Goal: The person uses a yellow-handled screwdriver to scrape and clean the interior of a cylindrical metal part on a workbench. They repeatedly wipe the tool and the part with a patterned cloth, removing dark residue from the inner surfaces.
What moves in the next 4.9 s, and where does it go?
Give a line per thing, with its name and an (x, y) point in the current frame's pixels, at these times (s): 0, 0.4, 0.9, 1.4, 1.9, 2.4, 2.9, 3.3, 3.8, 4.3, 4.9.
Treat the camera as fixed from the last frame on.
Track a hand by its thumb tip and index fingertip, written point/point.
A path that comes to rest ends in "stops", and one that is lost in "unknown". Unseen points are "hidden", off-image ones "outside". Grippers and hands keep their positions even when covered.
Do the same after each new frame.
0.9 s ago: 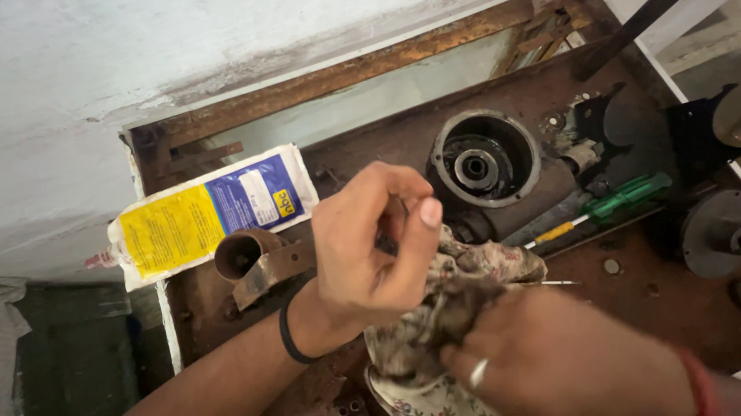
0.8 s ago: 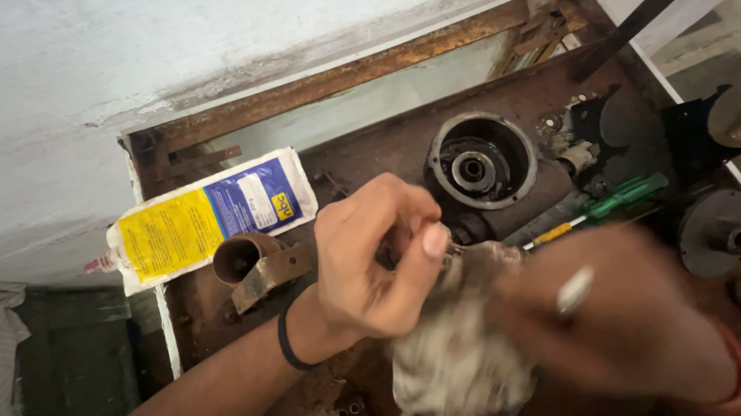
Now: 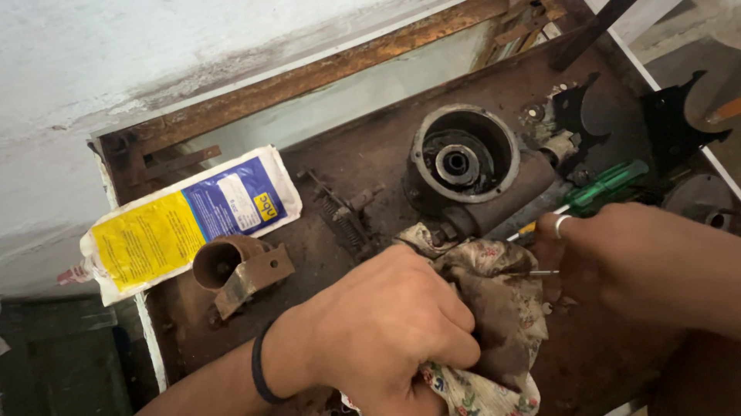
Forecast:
floral patterned cloth: (486, 324) (489, 312) (490, 311) (485, 337) (443, 324) (551, 260) (523, 275) (580, 240) (461, 314) (446, 356) (446, 349)
yellow-handled screwdriver: (527, 273) (503, 290) (523, 251) (563, 209) (369, 101) (506, 167) (573, 192) (496, 180) (363, 87) (481, 143) (478, 253)
left hand: (431, 398)/(419, 366) outside outside/(458, 415) (442, 317)/(460, 241) (414, 217)/(374, 167) (429, 241)/(441, 215) (445, 270)/(459, 255) (427, 237)/(439, 220) (352, 176)/(354, 126) (480, 287)/(440, 177) (444, 215)/(419, 158)
right hand: (594, 273)/(553, 240) (562, 283)/(545, 264) (589, 214)/(589, 194) (691, 124)/(665, 121) (497, 381)/(470, 302) (569, 191)/(570, 161) (545, 207)/(530, 191) (550, 205)/(538, 184) (505, 261)/(484, 243) (478, 251)/(430, 233) (441, 296)/(459, 273)

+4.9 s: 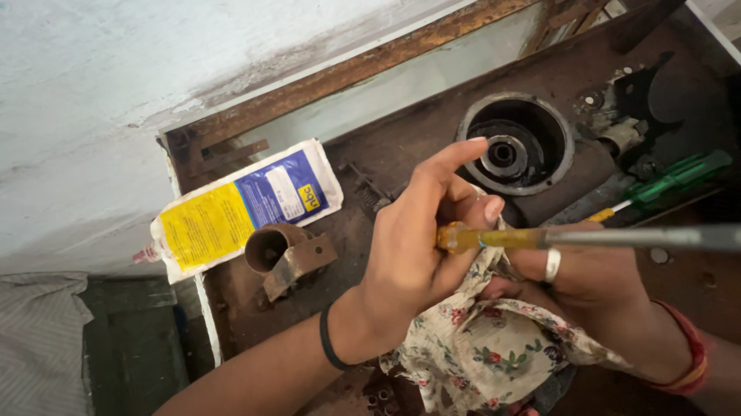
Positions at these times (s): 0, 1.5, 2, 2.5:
floral patterned cloth: (492, 335) (523, 328) (547, 349) (535, 356)
yellow-handled screwdriver: (533, 238) (480, 154) (659, 166) outside
left hand: (495, 204)/(472, 145) (495, 220)/(483, 154) (546, 313)/(527, 226) outside/(581, 358)
right hand: (486, 289)/(507, 267) (593, 282)/(586, 249) (681, 129)/(681, 92) outside/(640, 33)

